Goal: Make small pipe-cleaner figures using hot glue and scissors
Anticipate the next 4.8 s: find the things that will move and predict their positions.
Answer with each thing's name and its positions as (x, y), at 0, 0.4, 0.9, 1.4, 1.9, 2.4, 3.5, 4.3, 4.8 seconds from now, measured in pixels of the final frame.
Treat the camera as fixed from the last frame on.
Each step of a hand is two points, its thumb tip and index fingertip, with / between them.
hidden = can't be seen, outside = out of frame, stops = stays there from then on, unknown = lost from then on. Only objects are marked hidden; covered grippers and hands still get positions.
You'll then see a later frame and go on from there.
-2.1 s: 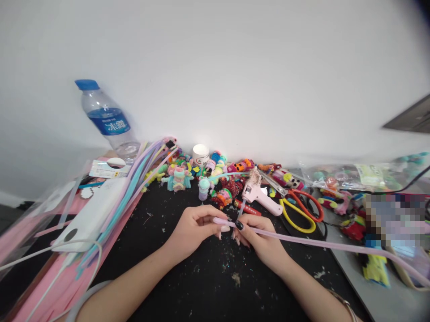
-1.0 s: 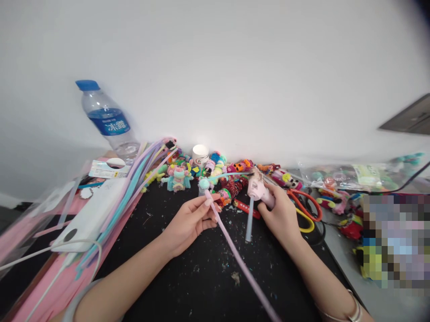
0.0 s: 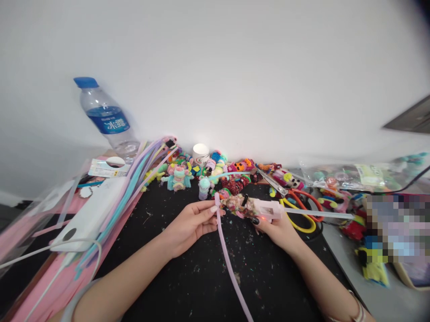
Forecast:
long lilac-pink pipe cleaner: (230, 268) (228, 268) (227, 269) (220, 269) (220, 269) (218, 269) (214, 268) (222, 269) (276, 261)
pink hot glue gun: (259, 209) (257, 209) (257, 209) (257, 210) (257, 210) (258, 208) (264, 194) (257, 189) (257, 189)
right hand: (251, 217)/(249, 215) (250, 218)/(243, 213) (250, 217)/(249, 218) (250, 218)/(248, 218) (251, 217)/(247, 214) (251, 216)/(249, 215) (259, 205)/(257, 200) (224, 240)/(230, 230) (242, 231)/(239, 243)

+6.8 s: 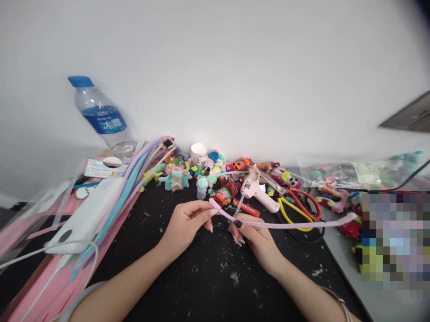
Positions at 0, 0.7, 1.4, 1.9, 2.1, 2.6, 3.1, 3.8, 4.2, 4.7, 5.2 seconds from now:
long lilac-pink pipe cleaner: (286, 226) (293, 241) (293, 239) (294, 234) (294, 234) (294, 232) (294, 231) (293, 232) (287, 231) (260, 203) (263, 198)
left hand: (216, 209)/(219, 210) (224, 221)/(227, 223) (221, 220)/(226, 216) (219, 220)/(226, 213) (218, 219)/(225, 216) (217, 218)/(226, 221) (218, 221)/(226, 220) (222, 220)/(226, 224) (223, 219)/(226, 227) (230, 237)/(230, 245) (231, 251)/(230, 258)
right hand: (237, 221)/(237, 241) (238, 220)/(240, 237) (238, 218)/(240, 237) (238, 218)/(239, 237) (237, 218)/(238, 236) (238, 218)/(240, 238) (238, 218)/(240, 238) (235, 220)/(241, 240) (238, 223)/(239, 234) (240, 221)/(240, 231) (233, 226)/(236, 237)

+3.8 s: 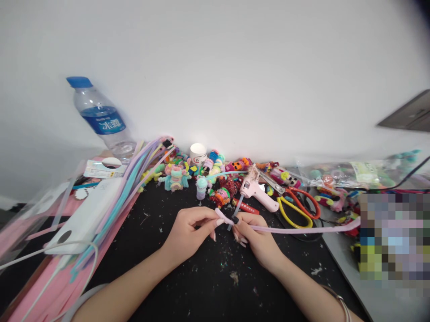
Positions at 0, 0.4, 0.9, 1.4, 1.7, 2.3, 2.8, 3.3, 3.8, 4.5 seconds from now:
long lilac-pink pipe cleaner: (292, 231) (286, 230) (260, 202) (262, 197) (242, 195) (243, 195) (265, 193) (269, 195) (280, 195) (262, 192)
left hand: (221, 220)/(226, 223) (223, 218)/(226, 226) (230, 236)/(229, 244) (230, 250)/(230, 257) (231, 261)/(231, 266) (233, 248)/(233, 249) (227, 232)/(234, 228) (225, 231)/(234, 226) (227, 229)/(236, 226) (230, 232)/(236, 234)
right hand: (235, 219)/(240, 239) (237, 222)/(238, 233) (239, 220)/(239, 230) (232, 225)/(236, 236) (228, 234)/(234, 240) (234, 221)/(236, 237) (238, 217)/(239, 232) (236, 218)/(235, 228) (236, 217)/(236, 229) (234, 222)/(239, 237)

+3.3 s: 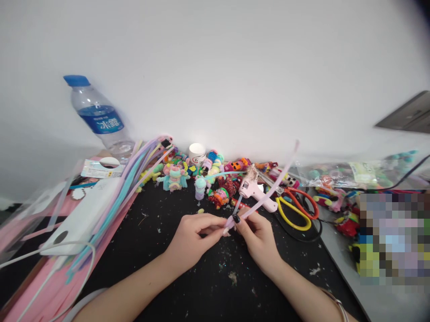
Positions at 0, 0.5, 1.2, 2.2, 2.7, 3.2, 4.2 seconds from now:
long lilac-pink pipe cleaner: (268, 195) (279, 195) (261, 192) (280, 200) (276, 200) (279, 217) (296, 226)
left hand: (224, 232)/(232, 226) (225, 229)/(235, 226) (229, 232)/(234, 234) (228, 229)/(228, 241) (224, 230)/(228, 221) (223, 225)/(226, 227) (223, 228)/(223, 235)
right hand: (235, 218)/(233, 228) (235, 218)/(234, 229) (233, 222)/(237, 237) (233, 222)/(233, 239) (234, 217)/(234, 235) (232, 220)/(230, 234) (228, 224)/(231, 238)

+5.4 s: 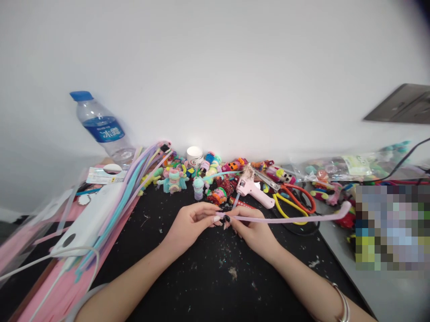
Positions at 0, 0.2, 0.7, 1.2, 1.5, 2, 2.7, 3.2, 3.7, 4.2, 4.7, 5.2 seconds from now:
long lilac-pink pipe cleaner: (286, 220) (285, 218) (285, 215) (273, 208) (272, 204) (280, 217) (283, 209) (274, 208) (273, 212) (278, 206) (280, 211) (285, 231)
left hand: (219, 217)/(222, 212) (219, 217)/(223, 218) (219, 218)/(223, 218) (215, 216)/(224, 216) (214, 216)/(223, 217) (219, 214)/(222, 214) (223, 222)/(225, 222) (223, 223)/(221, 231) (219, 215)/(219, 217) (222, 226)/(229, 226) (222, 224)/(220, 229) (223, 224)/(224, 219)
right hand: (227, 217)/(225, 225) (226, 217)/(223, 220) (226, 217)/(224, 223) (227, 215)/(229, 224) (229, 213)/(230, 219) (229, 217)/(227, 216) (229, 217)/(231, 222) (227, 221)/(228, 220) (229, 214)/(230, 214) (228, 217)/(231, 219) (228, 217)/(232, 223) (231, 213)/(236, 223)

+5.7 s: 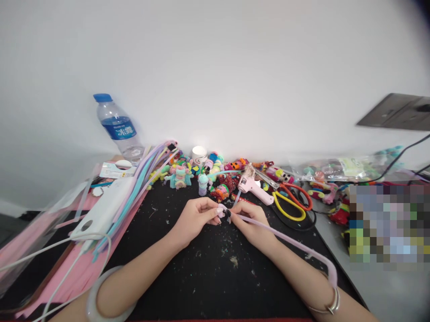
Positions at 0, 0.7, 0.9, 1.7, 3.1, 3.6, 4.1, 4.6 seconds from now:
long lilac-pink pipe cleaner: (282, 235) (282, 239) (281, 238) (283, 241) (290, 217) (270, 200) (278, 202) (267, 197)
left hand: (224, 209)/(223, 212) (223, 208)/(225, 203) (223, 208)/(226, 202) (224, 211)/(226, 207) (228, 216)/(229, 220) (235, 230)/(235, 238) (234, 225)/(231, 234) (234, 229)/(231, 234)

